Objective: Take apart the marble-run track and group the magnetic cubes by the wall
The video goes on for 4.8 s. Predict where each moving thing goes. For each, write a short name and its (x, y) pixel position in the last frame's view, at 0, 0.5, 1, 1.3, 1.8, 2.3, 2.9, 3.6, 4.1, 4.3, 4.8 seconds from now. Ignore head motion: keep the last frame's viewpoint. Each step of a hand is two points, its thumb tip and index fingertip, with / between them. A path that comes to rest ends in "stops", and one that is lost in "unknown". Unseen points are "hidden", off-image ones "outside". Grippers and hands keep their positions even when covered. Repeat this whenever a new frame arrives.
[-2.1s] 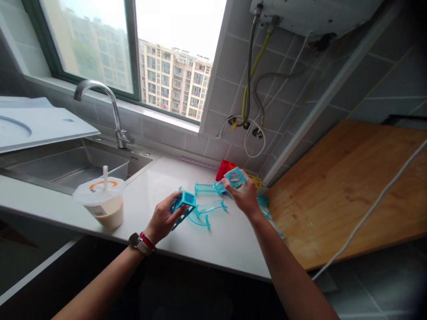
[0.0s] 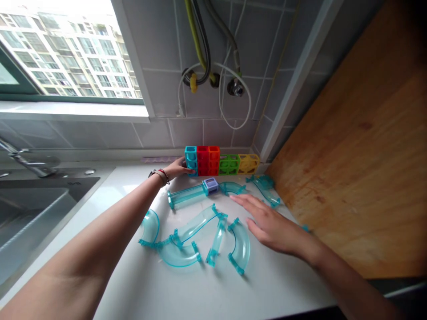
purple magnetic cube: (210, 186) (210, 186) (210, 186) (210, 186) (210, 186) (210, 186) (246, 222) (237, 225) (239, 223) (239, 222) (249, 221)
straight teal tube: (186, 196) (186, 196) (186, 196) (186, 196) (186, 196) (197, 189) (233, 230) (228, 236) (233, 235) (233, 234) (201, 209)
left hand: (196, 173)/(197, 160) (193, 177)/(195, 160) (199, 175)/(198, 163) (200, 174)/(200, 162) (183, 166)/(174, 156) (204, 202)/(202, 183) (229, 240)/(234, 229) (224, 252)/(225, 240) (224, 245)/(226, 232) (226, 244)/(228, 231) (207, 224)/(202, 210)

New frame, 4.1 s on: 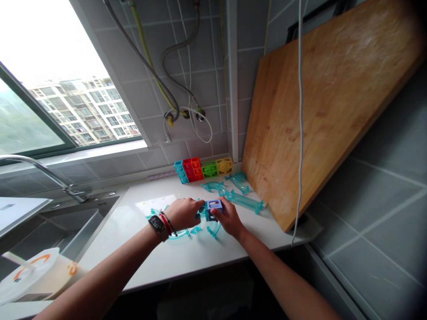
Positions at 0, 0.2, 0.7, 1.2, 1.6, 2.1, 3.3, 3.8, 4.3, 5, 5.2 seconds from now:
purple magnetic cube: (215, 208) (215, 207) (221, 205) (227, 198) (227, 198) (224, 199) (207, 199) (165, 185) (174, 180) stops
straight teal tube: (202, 211) (202, 210) (184, 200) (182, 196) (182, 197) (175, 201) stops
left hand: (196, 217)/(199, 211) (197, 216)/(201, 210) (187, 208)/(185, 202) (187, 201)/(186, 192) (185, 201)/(185, 191) (189, 172)/(188, 156) (202, 204)/(206, 190) (169, 190)/(165, 183) (175, 185)/(174, 178) (160, 194)/(154, 186) (163, 259)/(159, 243)
right hand: (212, 211)/(214, 207) (212, 211)/(214, 207) (219, 204)/(222, 202) (238, 191)/(223, 202) (237, 190)/(221, 202) (232, 191)/(222, 203) (210, 210)/(217, 190) (212, 206)/(216, 196) (213, 206)/(214, 198) (213, 205)/(212, 204) (214, 208)/(211, 208)

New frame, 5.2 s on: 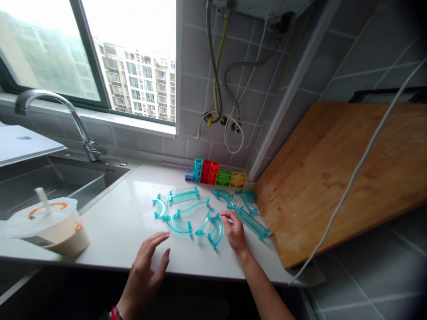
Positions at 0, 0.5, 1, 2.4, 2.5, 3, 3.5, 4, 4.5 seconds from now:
curved teal half-tube: (218, 231) (218, 231) (218, 231) (240, 245) (240, 246) (238, 306) outside outside (254, 246)
curved teal half-tube: (178, 228) (178, 228) (178, 228) (170, 240) (170, 250) outside outside outside (253, 247)
left hand: (167, 248)/(169, 231) (165, 264)/(171, 248) (168, 259)/(171, 250) (183, 232)/(179, 220) (180, 238)/(182, 227) (196, 317)/(211, 283) outside/(246, 304) outside/(242, 303) (204, 264)/(201, 253)
right hand: (225, 217)/(221, 216) (228, 240)/(221, 227) (223, 243)/(223, 234) (242, 232)/(241, 234) (241, 234)/(241, 235) outside/(231, 260) outside/(240, 276) outside (245, 248)/(247, 237)

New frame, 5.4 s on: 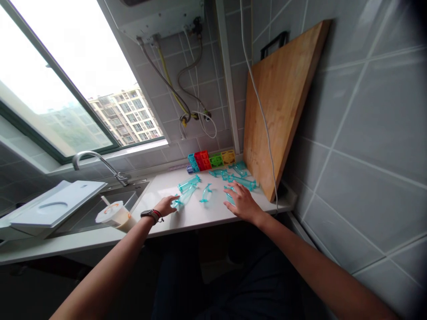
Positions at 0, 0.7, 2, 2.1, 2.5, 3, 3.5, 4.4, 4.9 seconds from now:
curved teal half-tube: (205, 194) (205, 194) (213, 215) (212, 215) (213, 215) (211, 196) stops
curved teal half-tube: (175, 203) (187, 190) (205, 211) (207, 214) (208, 214) (209, 196) (212, 196) stops
left hand: (176, 210)/(180, 197) (187, 190)/(191, 190) (201, 214)/(198, 200) (203, 215)/(200, 201) (206, 219)/(200, 206) (209, 194)/(208, 194) (209, 186)/(207, 183) (187, 186)/(186, 181) (194, 193)/(193, 190)
right hand: (226, 203)/(223, 192) (221, 211)/(217, 200) (216, 201)/(210, 211) (217, 200)/(209, 211) (219, 198)/(211, 211) (214, 207)/(212, 203) (207, 233)/(204, 229) (209, 226)/(206, 223) (213, 207)/(214, 202)

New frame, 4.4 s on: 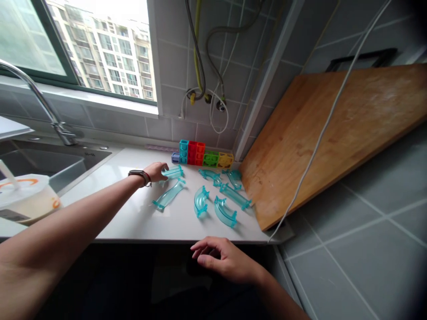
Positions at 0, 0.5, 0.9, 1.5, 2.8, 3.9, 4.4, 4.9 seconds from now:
straight teal tube: (171, 173) (180, 201) (210, 259) (201, 277) (152, 180) (144, 188) stops
wavy teal half-tube: (169, 196) (169, 196) (169, 196) (169, 196) (169, 196) (166, 187) (168, 182) (156, 191)
wavy teal half-tube: (234, 180) (234, 180) (234, 180) (234, 180) (234, 180) (231, 174) (226, 171) (179, 184)
left hand: (166, 178)/(168, 171) (186, 203)/(183, 194) (209, 247)/(206, 231) (192, 238)/(194, 238) (160, 185)/(151, 173) (171, 192)/(169, 185) (170, 174)/(183, 175) (160, 181)/(173, 177)
right hand: (199, 261)/(190, 252) (212, 234)/(208, 221) (214, 232)/(211, 232) (219, 242)/(218, 245) (215, 240)/(211, 244) (228, 181)/(232, 178) (223, 177)/(224, 173) (173, 197)/(179, 188)

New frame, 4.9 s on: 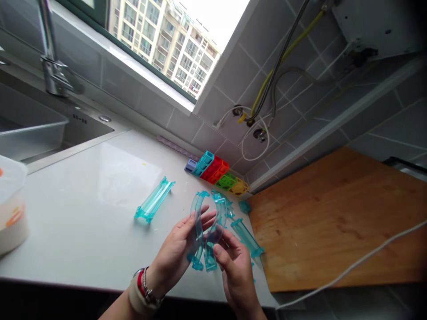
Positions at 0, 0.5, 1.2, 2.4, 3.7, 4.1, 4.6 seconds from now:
wavy teal half-tube: (196, 229) (212, 255) (205, 270) (196, 202) (178, 212) stops
wavy teal half-tube: (219, 222) (219, 255) (212, 272) (198, 201) (180, 214) stops
curved teal tube: (225, 204) (225, 204) (225, 204) hidden (232, 197) (209, 205) (221, 199)
left hand: (198, 212)/(208, 207) (215, 236)/(228, 236) (215, 245)/(225, 242) (217, 239)/(222, 260) (221, 244)/(222, 241) (210, 229)/(210, 216) (200, 222)/(202, 219)
right hand: (216, 246)/(215, 226) (235, 245)/(224, 235) (234, 260)/(220, 252) (198, 206)/(202, 202) (227, 196)/(228, 194) (204, 223)/(208, 205) (223, 218)/(219, 207)

